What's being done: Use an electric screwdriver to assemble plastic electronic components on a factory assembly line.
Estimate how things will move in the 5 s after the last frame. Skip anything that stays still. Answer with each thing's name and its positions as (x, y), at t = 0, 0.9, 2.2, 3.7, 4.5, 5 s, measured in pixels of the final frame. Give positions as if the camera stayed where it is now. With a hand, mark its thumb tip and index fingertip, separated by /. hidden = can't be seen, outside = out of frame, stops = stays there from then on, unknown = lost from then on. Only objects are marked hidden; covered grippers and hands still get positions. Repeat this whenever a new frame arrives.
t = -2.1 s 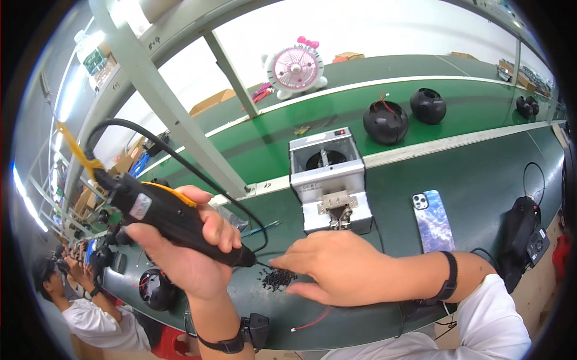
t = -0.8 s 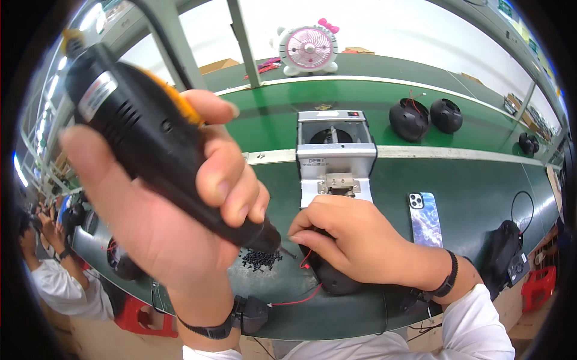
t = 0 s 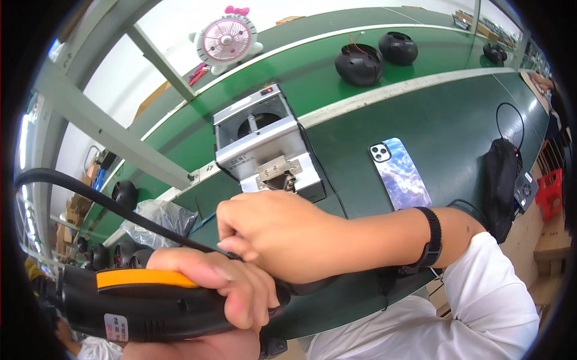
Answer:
black and orange electric screwdriver: (158, 304) (79, 269) (93, 281) (89, 291) (166, 248) (223, 272)
round black plastic housing with red wires: (307, 283) (307, 283) (307, 283) (297, 271) (290, 275) (291, 273)
right hand: (229, 243)/(235, 232) (222, 247)/(233, 238) (218, 248)/(239, 248) (327, 289)/(265, 269) (252, 257)/(244, 242) (293, 262)/(239, 241)

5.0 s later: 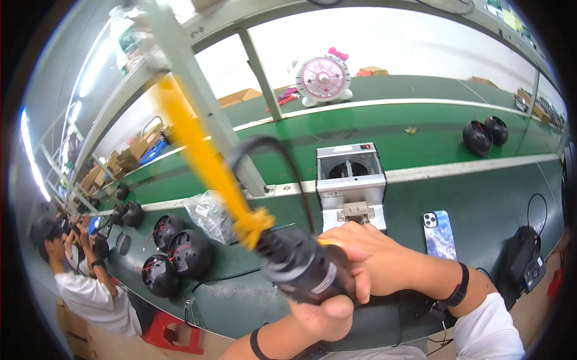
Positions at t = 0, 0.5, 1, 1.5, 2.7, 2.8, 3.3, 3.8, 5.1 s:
black and orange electric screwdriver: (311, 270) (321, 168) (231, 147) (231, 147) (231, 147) (231, 147) (231, 147) (231, 147) (244, 145)
round black plastic housing with red wires: (348, 290) (344, 292) (332, 281) (165, 189) (268, 148) stops
round black plastic housing with red wires: (228, 171) (228, 171) (228, 171) hidden hidden hidden (257, 139) (156, 210) (358, 297)
left hand: (333, 322)/(353, 247) (325, 258)/(317, 182) (361, 301)/(314, 267) (193, 194)/(174, 177) (265, 164)/(264, 138) (270, 167)/(268, 141) (261, 146)/(252, 130) (182, 260)/(134, 186) (284, 122)/(255, 136)
right hand: (346, 285)/(313, 254) (338, 257)/(322, 245) (331, 265)/(325, 252) (323, 273)/(318, 265) (334, 276)/(333, 276) (334, 274)/(335, 277) (335, 272)/(335, 275) (329, 317)/(332, 304) (318, 257)/(317, 241)

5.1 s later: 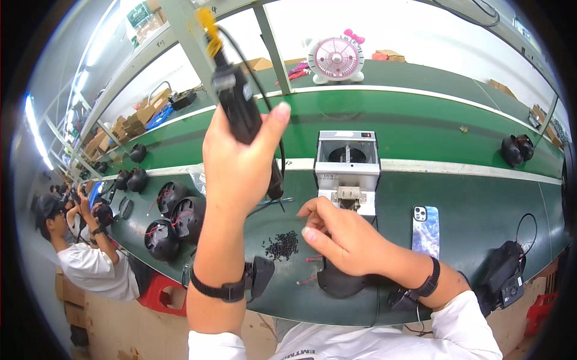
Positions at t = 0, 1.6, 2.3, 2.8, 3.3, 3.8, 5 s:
black and orange electric screwdriver: (247, 126) (181, 225) (250, 198) (327, 192) (316, 206) (229, 198) (199, 207)
round black plastic housing with red wires: (343, 275) (343, 275) (330, 251) (335, 278) (334, 281) (329, 266) (329, 266)
left hand: (285, 109)/(258, 118) (122, 221)/(195, 180) (163, 210)/(276, 169) (300, 209)/(340, 179) (302, 222)/(330, 192) (200, 195)/(246, 181) (163, 189)/(252, 164)
right hand: (306, 234)/(308, 219) (294, 261)/(295, 244) (317, 275)/(310, 203) (318, 266)/(333, 200) (316, 266)/(329, 226) (304, 277)/(305, 234) (303, 267)/(304, 258)

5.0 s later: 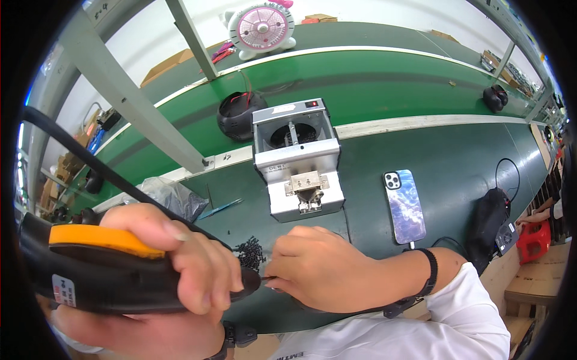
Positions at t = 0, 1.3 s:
black and orange electric screwdriver: (126, 273) (114, 274)
round black plastic housing with red wires: (316, 301) (321, 279)
right hand: (277, 285)/(274, 276) (335, 317)/(292, 259)

